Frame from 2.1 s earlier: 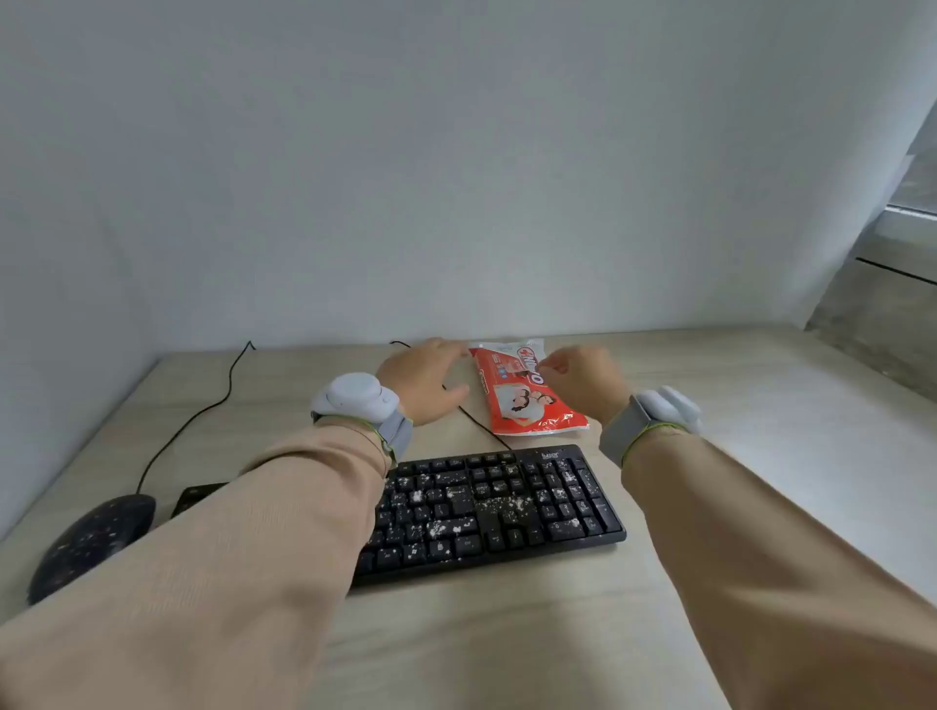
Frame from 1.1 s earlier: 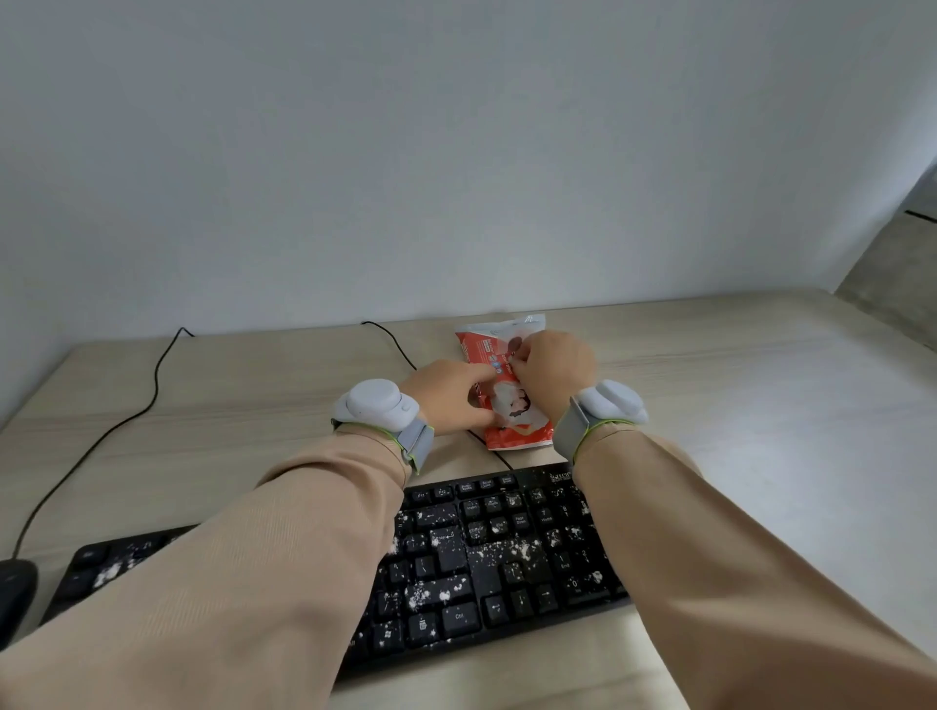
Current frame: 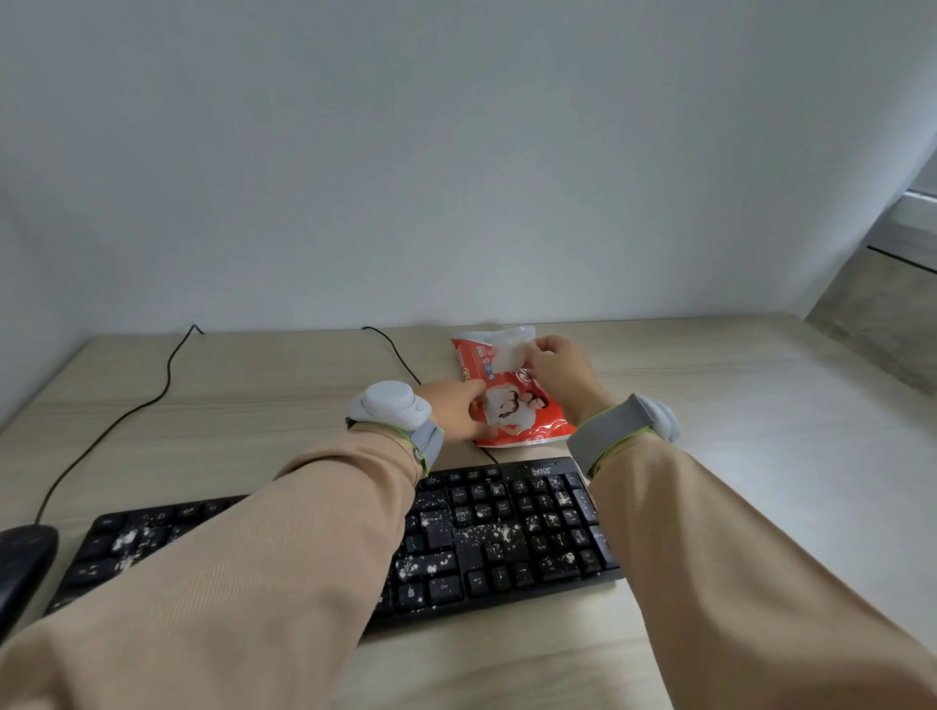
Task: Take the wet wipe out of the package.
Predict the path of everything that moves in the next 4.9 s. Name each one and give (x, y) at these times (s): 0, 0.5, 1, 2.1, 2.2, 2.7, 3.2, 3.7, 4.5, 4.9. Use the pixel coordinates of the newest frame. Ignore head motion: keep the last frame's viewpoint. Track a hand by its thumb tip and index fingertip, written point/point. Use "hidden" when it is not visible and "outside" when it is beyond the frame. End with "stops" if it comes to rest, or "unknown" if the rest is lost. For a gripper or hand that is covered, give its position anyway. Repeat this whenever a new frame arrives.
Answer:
white wet wipe: (509, 354) (522, 335) (502, 338) (363, 322) (354, 310) (339, 326) (320, 332) (315, 324) (323, 362) (307, 359)
left hand: (499, 426)/(483, 403) (513, 427)/(494, 416) (475, 314)/(484, 343) (343, 293)/(337, 324) (324, 279)/(317, 316) (257, 218)/(241, 262) (223, 199)/(221, 197) (263, 271)/(277, 242) (326, 314)/(294, 325) (294, 307)/(299, 331)
right hand: (525, 346)/(517, 356) (559, 307)/(542, 314) (532, 310)/(519, 319) (346, 329)/(343, 315) (347, 310)/(344, 309) (388, 259)/(405, 243) (406, 262)/(427, 209) (376, 299)/(378, 247) (350, 277)/(364, 304) (307, 315)/(311, 315)

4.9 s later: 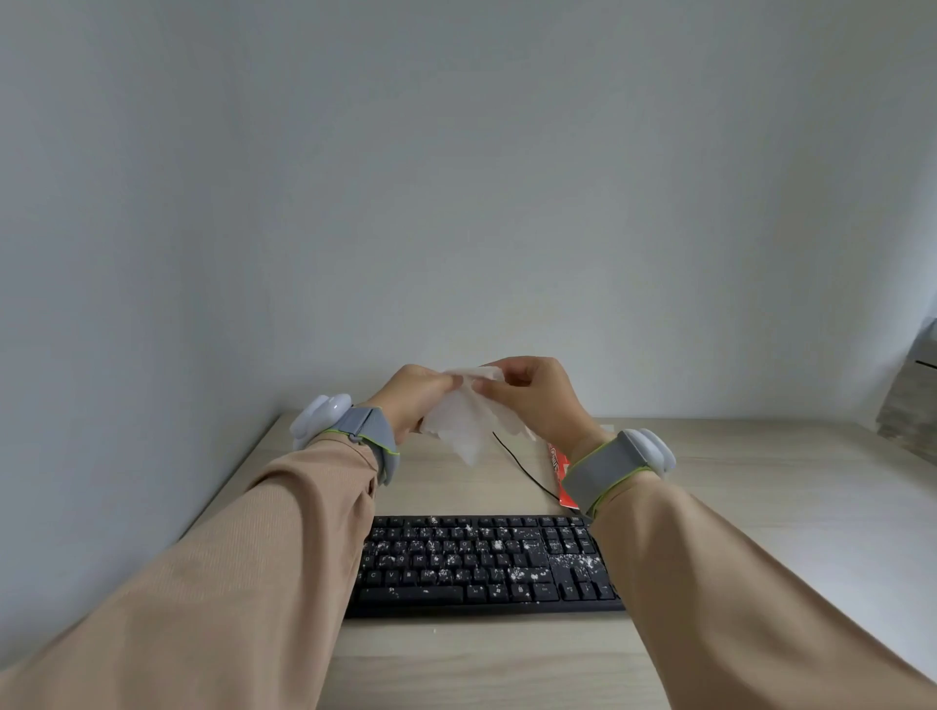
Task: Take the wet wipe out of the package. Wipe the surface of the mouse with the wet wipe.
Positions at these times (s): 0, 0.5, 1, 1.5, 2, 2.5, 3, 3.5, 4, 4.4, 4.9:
white wet wipe: (468, 410) (438, 404) (439, 390) (431, 386) (417, 404) (377, 426) (325, 461) (276, 477) (246, 519) (238, 526) (238, 526)
left hand: (461, 381)/(462, 395) (423, 385)/(450, 386) (430, 364)/(451, 374) (416, 371)/(436, 355) (409, 384)/(426, 370) (370, 398)/(368, 397) (303, 433)/(298, 440) (271, 540)/(222, 495) (257, 594)/(230, 547) (262, 583)/(237, 545) (266, 577)/(242, 546)
right hand: (476, 382)/(476, 383) (447, 409)/(434, 404) (435, 414)/(425, 410) (458, 392)/(459, 368) (423, 392)/(413, 382) (395, 415)/(374, 410) (324, 455)/(320, 448) (281, 462)/(273, 467) (277, 517)/(239, 520) stops

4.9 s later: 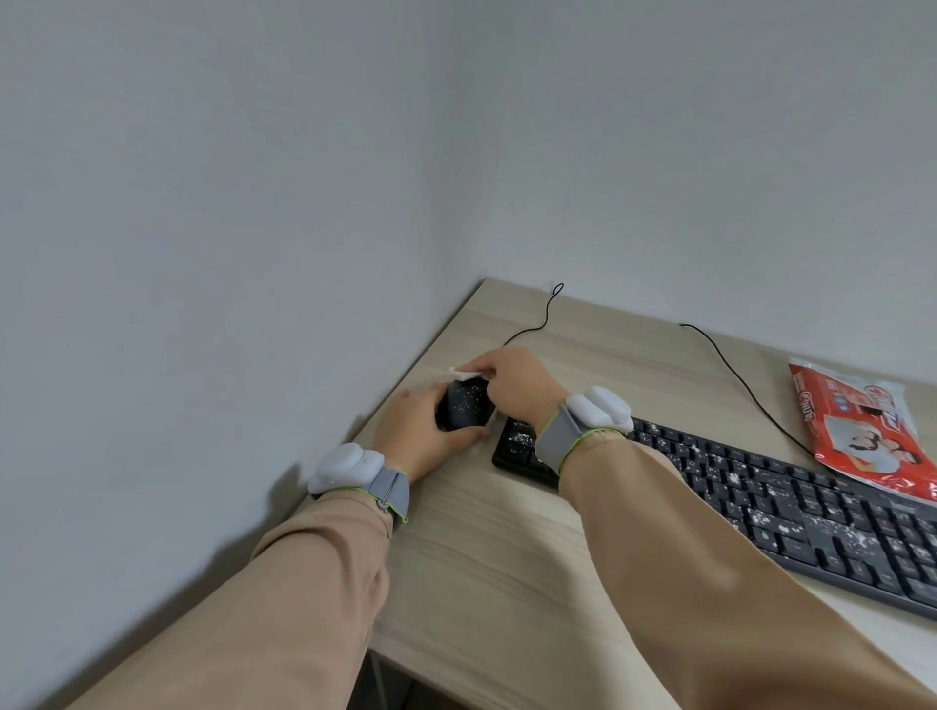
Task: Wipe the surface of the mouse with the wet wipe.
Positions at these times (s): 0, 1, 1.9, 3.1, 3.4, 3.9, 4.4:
white wet wipe: (464, 373) (454, 391) (449, 383) (461, 396) (456, 402) (452, 419) (497, 377)
left hand: (489, 426)/(465, 392) (483, 428)/(435, 366) (489, 430)/(441, 363) (473, 431)/(441, 363) (461, 425)/(440, 359) (450, 427)/(442, 360) (493, 441)/(445, 360)
right hand: (501, 379)/(459, 369) (481, 406)/(446, 386) (477, 384)/(453, 376) (484, 418)/(457, 398) (481, 428)/(459, 408) (465, 446)/(443, 419) (508, 381)/(487, 370)

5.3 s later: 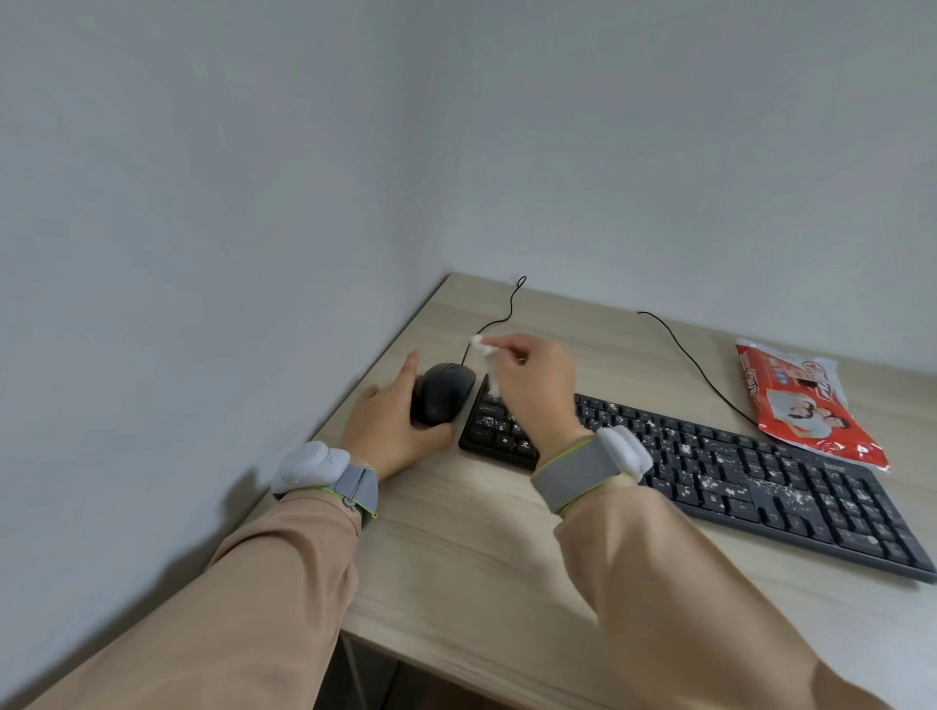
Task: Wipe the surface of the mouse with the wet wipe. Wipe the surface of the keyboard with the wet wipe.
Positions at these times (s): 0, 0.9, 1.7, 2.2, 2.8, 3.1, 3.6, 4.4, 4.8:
white wet wipe: (483, 348) (488, 378) (484, 398) (478, 420) (505, 394) (487, 388) (517, 388) (491, 394) (486, 391)
left hand: (454, 422)/(416, 345) (486, 459)/(443, 351) (486, 460)/(441, 352) (485, 460)/(440, 353) (485, 458)/(448, 356) (490, 454)/(480, 390) (491, 452)/(483, 405) (491, 452)/(476, 412) (491, 452)/(478, 412)
right hand: (492, 347)/(477, 343) (523, 395)/(484, 377) (519, 411)/(475, 398) (512, 435)/(468, 419) (538, 396)/(501, 383) (520, 400)/(481, 390) (548, 395)/(517, 382) (509, 393)/(488, 390) (499, 388)/(507, 407)

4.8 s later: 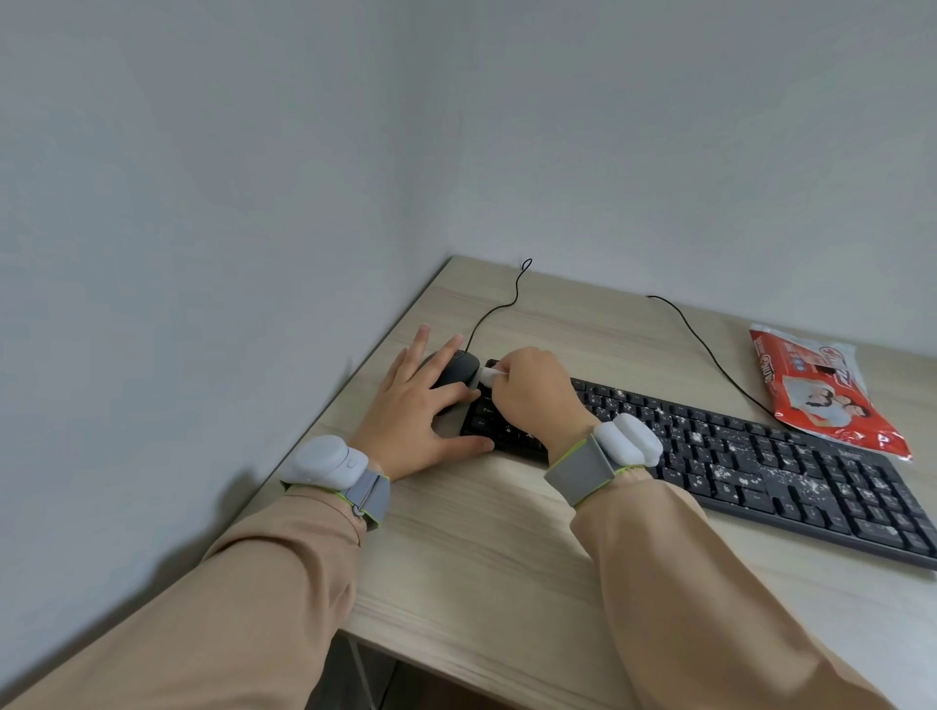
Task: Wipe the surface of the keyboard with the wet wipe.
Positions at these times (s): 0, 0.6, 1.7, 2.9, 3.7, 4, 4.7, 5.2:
white wet wipe: (489, 376) (488, 368) (543, 369) (525, 406) (522, 429) (542, 418) (574, 406) (556, 425)
right hand: (502, 374)/(511, 394) (519, 367)/(482, 355) (564, 374)/(539, 366) (557, 417)/(511, 404) (558, 447)/(501, 423) (577, 440)/(524, 402) (595, 421)/(560, 404) (593, 443)/(543, 429)

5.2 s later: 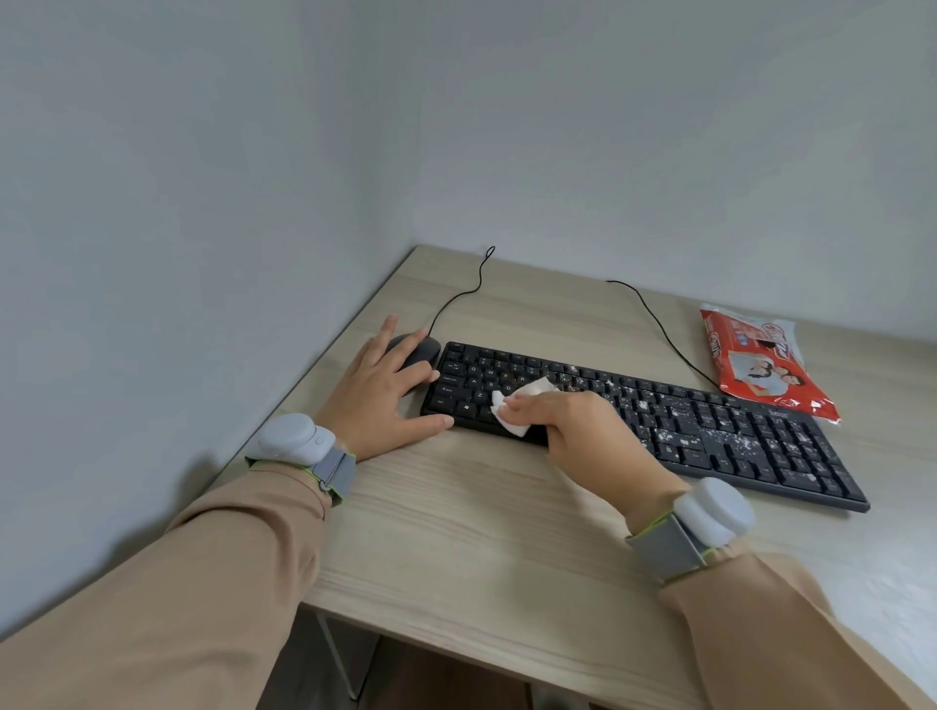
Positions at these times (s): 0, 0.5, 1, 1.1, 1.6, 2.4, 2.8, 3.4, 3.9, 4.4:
white wet wipe: (517, 404) (496, 389) (534, 369) (520, 356) (507, 359) (487, 352) (533, 368) (486, 349) (548, 369) (535, 360)
left hand: (451, 417)/(437, 379) (451, 417)/(437, 379) (471, 428)/(437, 379) (488, 438)/(449, 356) (500, 431)/(475, 328) (505, 430)/(477, 355) (503, 431)/(480, 350) (505, 432)/(482, 360) stops
right hand: (553, 420)/(504, 409) (530, 406)/(481, 385) (548, 369)/(524, 355) (516, 347)/(509, 342) (525, 357)/(501, 353) (502, 352)/(480, 349) (541, 353)/(532, 360) (490, 339)/(490, 343) (568, 355)/(556, 367) (543, 352)/(543, 362)

